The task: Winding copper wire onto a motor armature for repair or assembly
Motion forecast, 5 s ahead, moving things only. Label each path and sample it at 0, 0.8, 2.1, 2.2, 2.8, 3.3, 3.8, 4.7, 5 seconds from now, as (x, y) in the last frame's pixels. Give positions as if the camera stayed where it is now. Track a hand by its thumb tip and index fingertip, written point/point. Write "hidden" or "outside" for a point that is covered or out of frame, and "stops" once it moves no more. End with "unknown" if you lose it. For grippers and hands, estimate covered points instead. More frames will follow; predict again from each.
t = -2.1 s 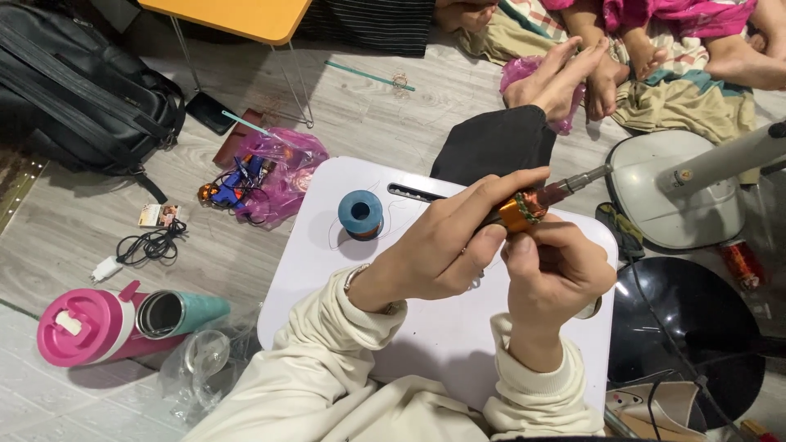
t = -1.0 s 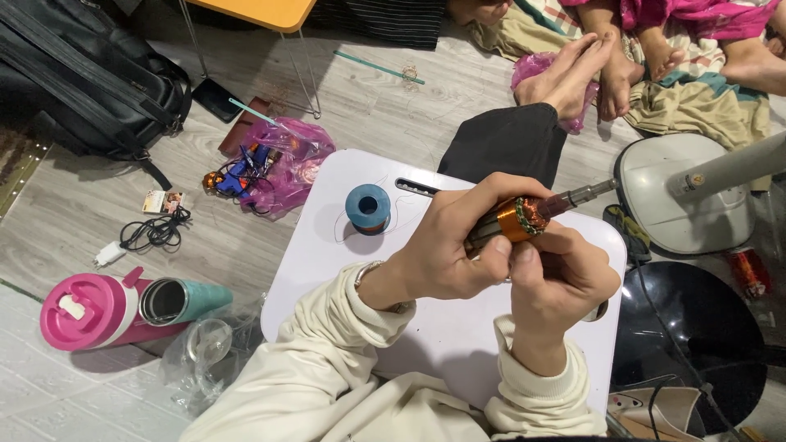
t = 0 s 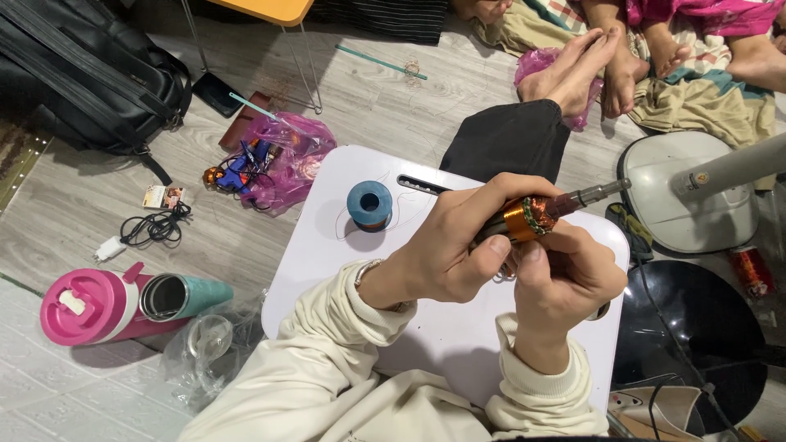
left hand: (504, 244)/(551, 195) (511, 250)/(552, 200) (523, 242)/(536, 223) (522, 244)/(535, 223) (523, 247)/(533, 218) (516, 246)/(529, 219) (519, 244)/(538, 186) (507, 253)/(530, 197) (508, 253)/(528, 195)
right hand: (530, 247)/(533, 237) (532, 251)/(538, 236) (539, 253)/(540, 238) (538, 254)/(540, 236) (538, 251)/(542, 232) (531, 251)/(531, 263) (526, 248)/(526, 262) (518, 248)/(548, 240) (519, 245)/(548, 239)

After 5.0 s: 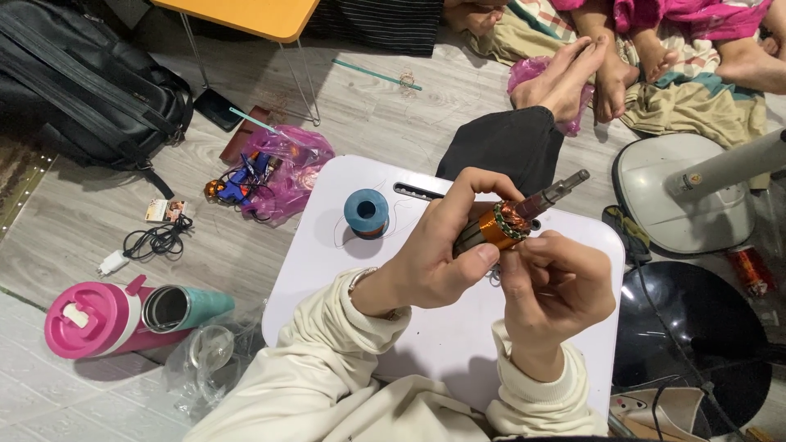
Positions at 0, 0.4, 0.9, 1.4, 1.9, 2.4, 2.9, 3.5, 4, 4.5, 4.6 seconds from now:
left hand: (494, 254)/(513, 198) (492, 249)/(504, 194) (493, 253)/(508, 194) (483, 237)/(510, 194) (502, 237)/(536, 188) (499, 239)/(534, 196) (493, 255)/(530, 197) (494, 259)/(527, 205) (485, 256)/(522, 206) (489, 262)/(524, 212) (492, 263)/(524, 213)
right hand: (507, 247)/(534, 240) (511, 248)/(531, 239) (507, 241)/(519, 240) (504, 240)/(522, 242) (515, 232)/(524, 239) (521, 251)/(534, 243) (520, 249)/(528, 238) (511, 258)/(519, 242) stops

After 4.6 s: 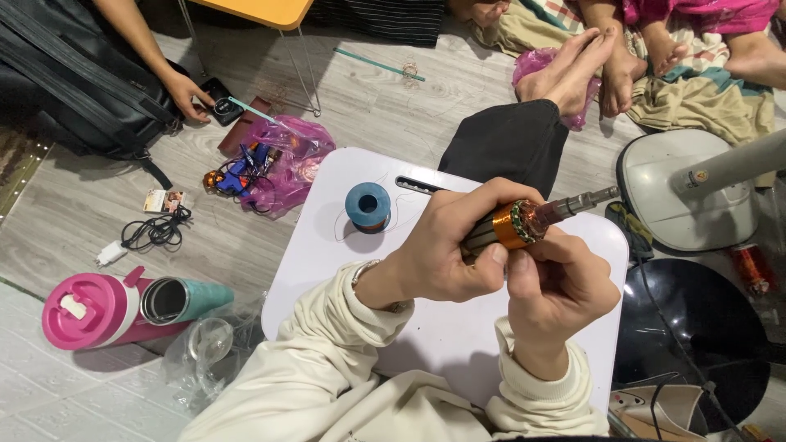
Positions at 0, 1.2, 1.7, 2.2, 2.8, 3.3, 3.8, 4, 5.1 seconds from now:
copper-wound motor armature: (519, 223) (537, 207) (532, 214) (523, 220) (528, 215) (526, 217) (523, 221) stops
left hand: (502, 259)/(536, 208) (526, 227)/(558, 180) (501, 227)/(549, 188) (503, 235)/(543, 196) (510, 241)/(546, 193) (508, 242)/(543, 199) (505, 247)/(547, 200) stops
right hand: (518, 255)/(525, 236) (537, 234)/(535, 249) (537, 237)/(536, 244) (527, 243)/(528, 244) (532, 242)/(533, 254) (526, 245)/(529, 263) (527, 247)/(527, 251) (527, 248)/(526, 252) (533, 250)/(533, 246)

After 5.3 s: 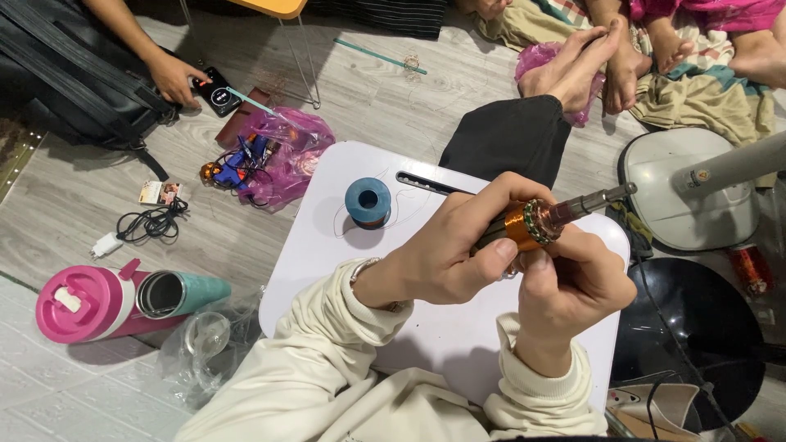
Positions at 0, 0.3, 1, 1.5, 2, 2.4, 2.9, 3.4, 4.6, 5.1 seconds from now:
copper-wound motor armature: (532, 225) (532, 226) (537, 229) (531, 230) (531, 231) (527, 227) (531, 215) (544, 206) (533, 215) (534, 217)
left hand: (513, 248)/(557, 203) (506, 247)/(550, 205) (514, 254)/(553, 208) (515, 271)/(545, 208) (517, 274)/(548, 208) (520, 265)/(546, 208) (521, 245)/(552, 207) (522, 231)/(572, 178) (516, 244)/(552, 194) (517, 245)/(554, 193)
right hand: (536, 249)/(536, 250) (540, 252)/(546, 236) (548, 260)/(552, 242) (542, 257)/(548, 240) (542, 258)/(548, 239) (534, 256)/(540, 235) (533, 246)/(539, 228) (537, 239)/(545, 238) (534, 246)/(544, 224) (538, 250)/(546, 228)

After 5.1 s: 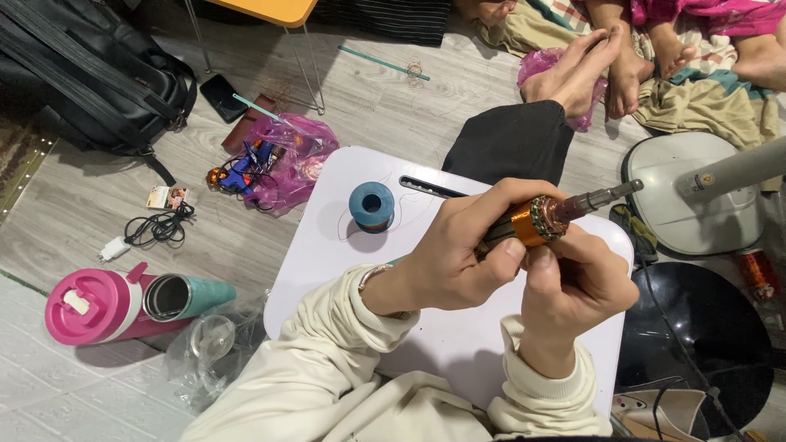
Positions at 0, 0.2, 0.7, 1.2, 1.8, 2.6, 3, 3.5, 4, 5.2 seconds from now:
left hand: (518, 248)/(555, 197) (513, 241)/(554, 199) (512, 252)/(558, 206) (516, 248)/(557, 193) (527, 237)/(558, 194) (523, 259)/(560, 192) (523, 234)/(562, 178) (506, 243)/(556, 190) (509, 246)/(557, 195) (510, 245)/(554, 200)
right hand: (542, 253)/(549, 232) (541, 252)/(550, 232) (541, 256)/(548, 237) (542, 247)/(547, 230) (537, 251)/(539, 241) (547, 247)/(552, 233) (547, 242)/(550, 248) (538, 242)/(539, 237) (538, 247)/(542, 232) (533, 254)/(538, 240)

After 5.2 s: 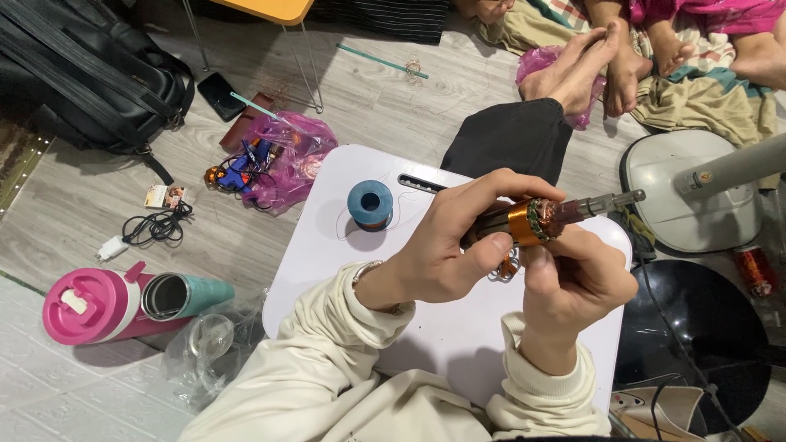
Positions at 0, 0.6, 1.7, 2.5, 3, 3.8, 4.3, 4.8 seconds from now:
copper-wound motor armature: (533, 222) (533, 220) (533, 213) (545, 204) (544, 206) (535, 210) (534, 218) (530, 215)
left hand: (509, 241)/(553, 196) (508, 259)/(552, 196) (516, 257)/(555, 195) (535, 230)/(558, 178) (529, 220)/(558, 179) (516, 240)/(553, 185) (517, 250)/(552, 196) (515, 249)/(547, 194)
right hand: (532, 251)/(537, 237) (531, 252)/(537, 234) (535, 247)/(537, 241) (543, 236)/(545, 240) (545, 233)/(545, 236) (534, 242)/(536, 237) (532, 250)/(536, 239) (530, 249)/(533, 238)

